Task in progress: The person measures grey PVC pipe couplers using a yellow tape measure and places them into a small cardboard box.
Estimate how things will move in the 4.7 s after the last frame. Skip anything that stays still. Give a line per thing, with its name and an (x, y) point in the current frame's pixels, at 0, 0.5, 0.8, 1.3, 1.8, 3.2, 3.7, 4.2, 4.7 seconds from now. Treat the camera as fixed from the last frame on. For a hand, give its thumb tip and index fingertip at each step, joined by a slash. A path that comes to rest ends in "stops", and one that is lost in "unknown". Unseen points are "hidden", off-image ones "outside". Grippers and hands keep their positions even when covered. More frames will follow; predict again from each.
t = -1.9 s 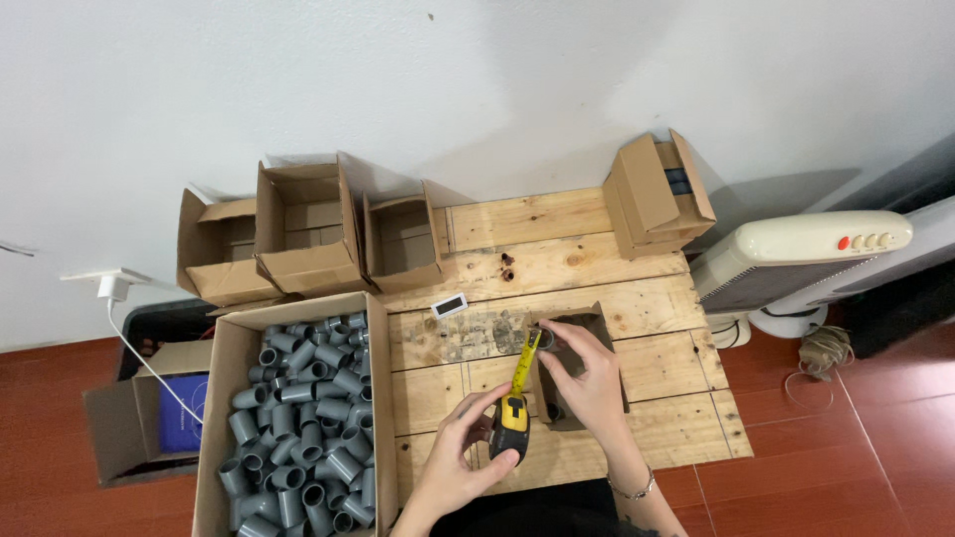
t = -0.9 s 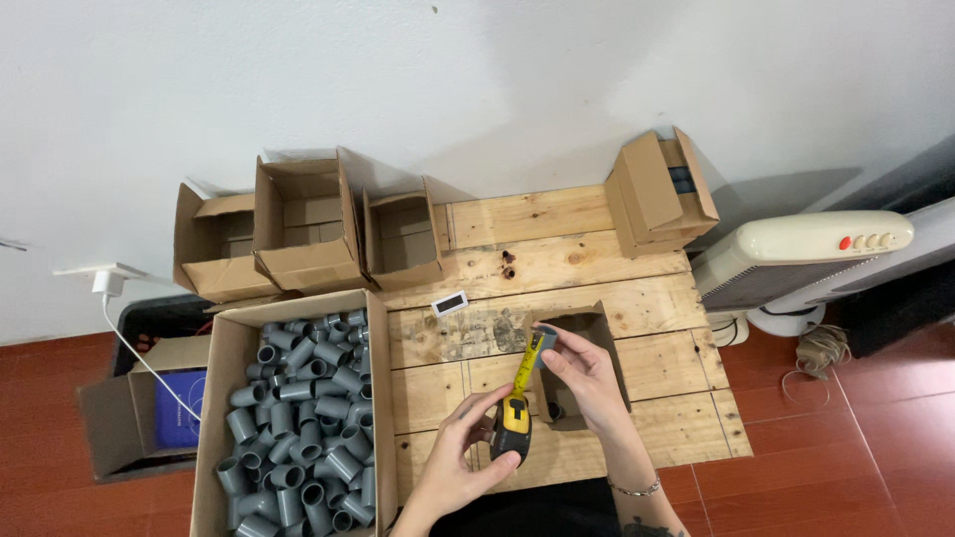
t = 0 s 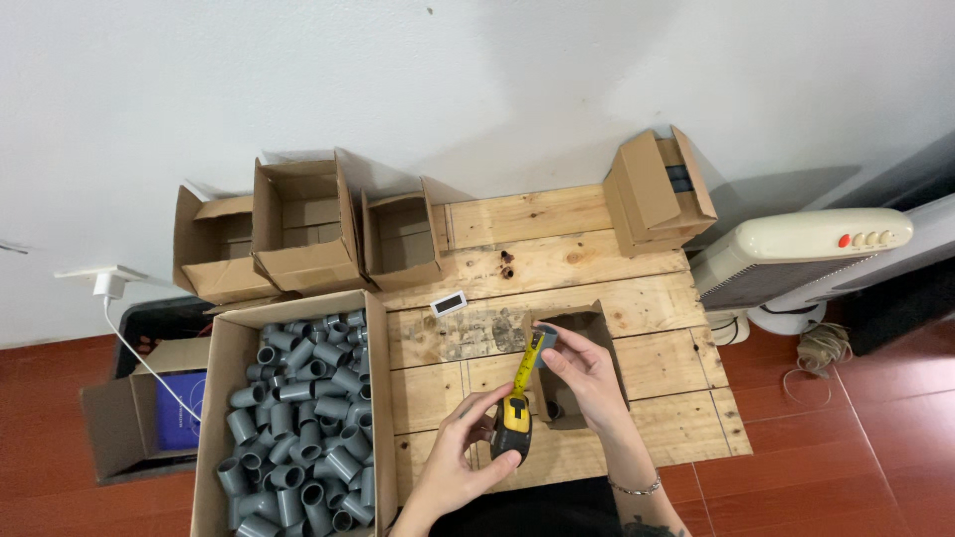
right hand: (544, 354)/(538, 327) (544, 354)/(539, 327) (544, 354)/(538, 327) (545, 354)/(540, 327) (561, 345)/(546, 321) stops

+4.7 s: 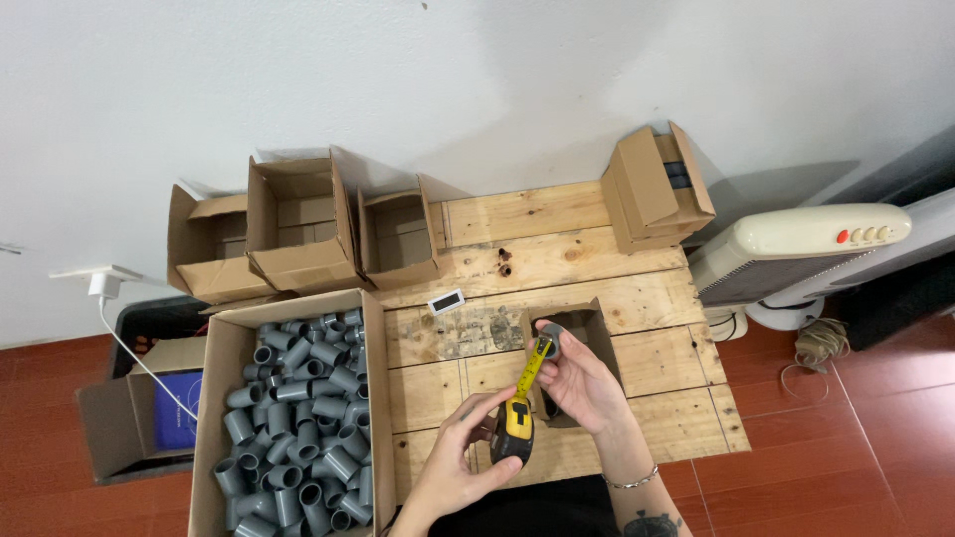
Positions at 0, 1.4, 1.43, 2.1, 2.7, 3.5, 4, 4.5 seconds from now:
yellow and black tape measure: (513, 430) (516, 425) (516, 425) (516, 425) (516, 424) (509, 424) (470, 395) (464, 399)
grey PVC pipe coupler: (549, 339) (544, 334) (544, 334) (544, 334) (544, 333) (555, 330) (561, 360) (573, 381)
left hand: (520, 458)/(518, 391) (525, 447)/(515, 385) (525, 447)/(516, 385) (524, 445)/(516, 385) (525, 446)/(515, 385) (521, 449)/(511, 384) (484, 412)/(467, 368) (562, 422)/(556, 378)
right hand: (562, 338)/(538, 325) (542, 350)/(548, 319) (542, 350)/(548, 319) (542, 350)/(547, 320) (542, 350)/(547, 320) (554, 346)/(552, 314) (571, 370)/(563, 342) (581, 391)/(561, 368)

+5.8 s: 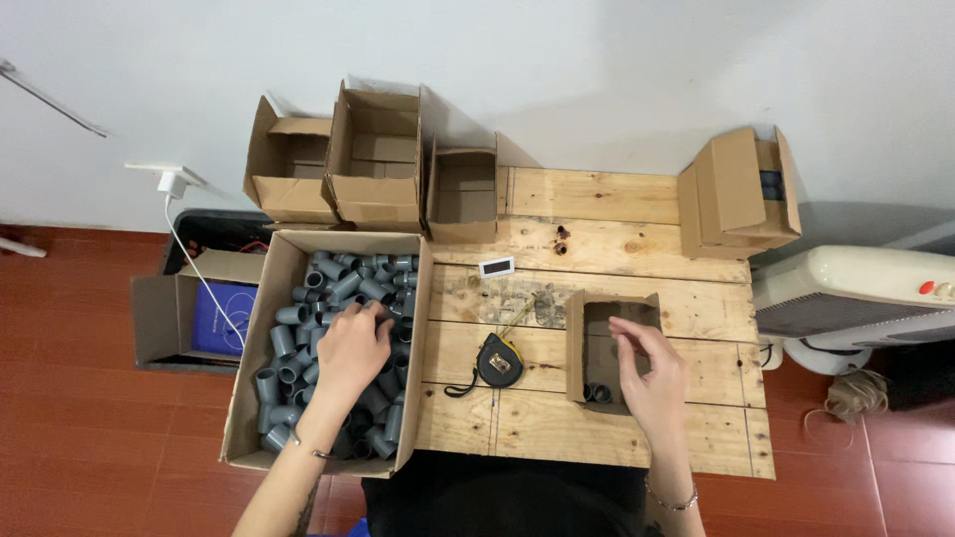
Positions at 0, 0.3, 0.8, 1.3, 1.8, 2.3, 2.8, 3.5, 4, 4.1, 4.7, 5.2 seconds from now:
yellow and black tape measure: (500, 362) (500, 362) (504, 361) (534, 374) (556, 402) stops
grey PVC pipe coupler: hidden (486, 342) (589, 330) (595, 327) stops
left hand: (388, 326)/(381, 321) (483, 360)/(479, 353) (529, 379)/(511, 342) (542, 383)/(536, 349) (561, 418)/(560, 367) stops
right hand: (623, 338)/(609, 323) (552, 363)/(551, 335) (579, 339)/(586, 316) (587, 333)/(591, 309) (601, 336)/(597, 307) stops

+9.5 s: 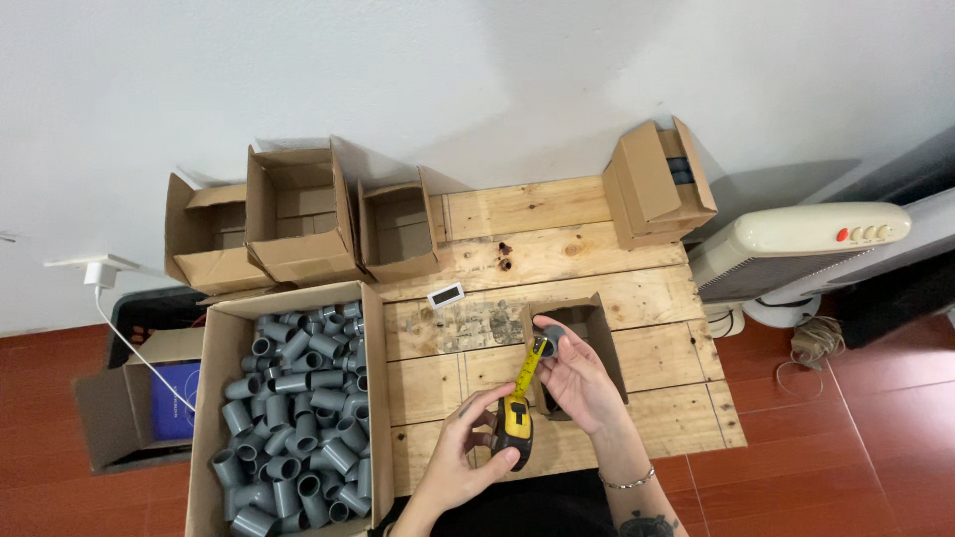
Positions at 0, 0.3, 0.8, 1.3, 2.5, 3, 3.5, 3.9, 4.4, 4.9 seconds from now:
right hand: (561, 341)/(537, 320) (560, 340)/(536, 321) (560, 340)/(536, 320) (561, 339)/(537, 320) (558, 339)/(537, 320) (553, 342)/(550, 318) (541, 352)/(548, 326) stops

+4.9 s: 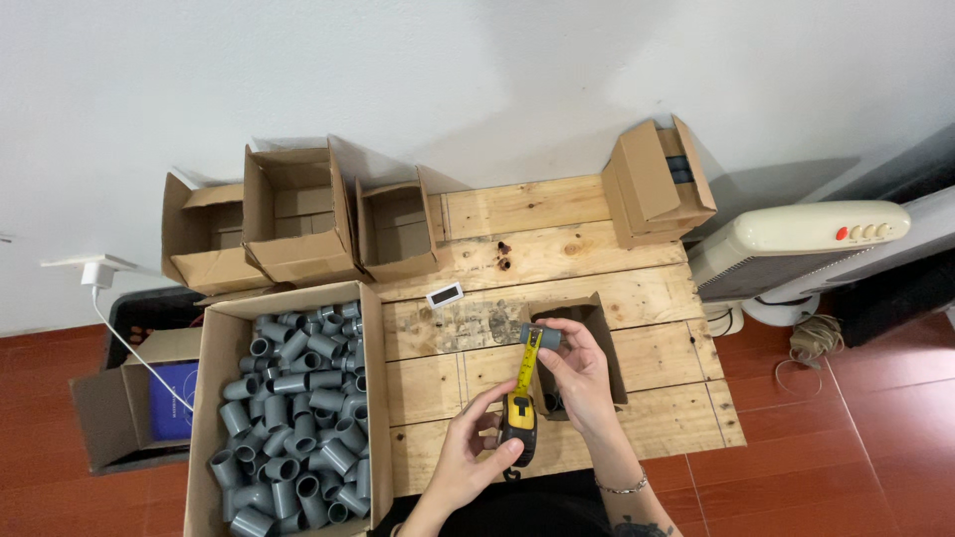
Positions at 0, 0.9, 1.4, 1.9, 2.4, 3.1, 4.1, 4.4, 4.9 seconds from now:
yellow and black tape measure: (518, 425) (517, 425) (512, 424) (473, 397) stops
grey PVC pipe coupler: (542, 337) (541, 337) (551, 330) (575, 324) (564, 336) (585, 396) hidden hidden hidden
grey PVC pipe coupler: hidden hidden hidden hidden hidden hidden (275, 412) (319, 385) (516, 362)
left hand: (522, 440)/(518, 384) (522, 439)/(518, 384) (517, 438)/(512, 384) (494, 408)/(473, 365) (549, 412)/(538, 365) (561, 417)/(551, 366) (292, 420)/(270, 412) (327, 399)/(308, 380) (508, 401)/(488, 362)
right hand: (540, 351)/(546, 326) (539, 351)/(547, 326) (549, 344)/(553, 317) (583, 337)/(584, 307) (577, 343)/(569, 319) (594, 397)/(580, 395) (563, 354)/(550, 338) (546, 356)/(535, 344) (515, 369)/(512, 342)

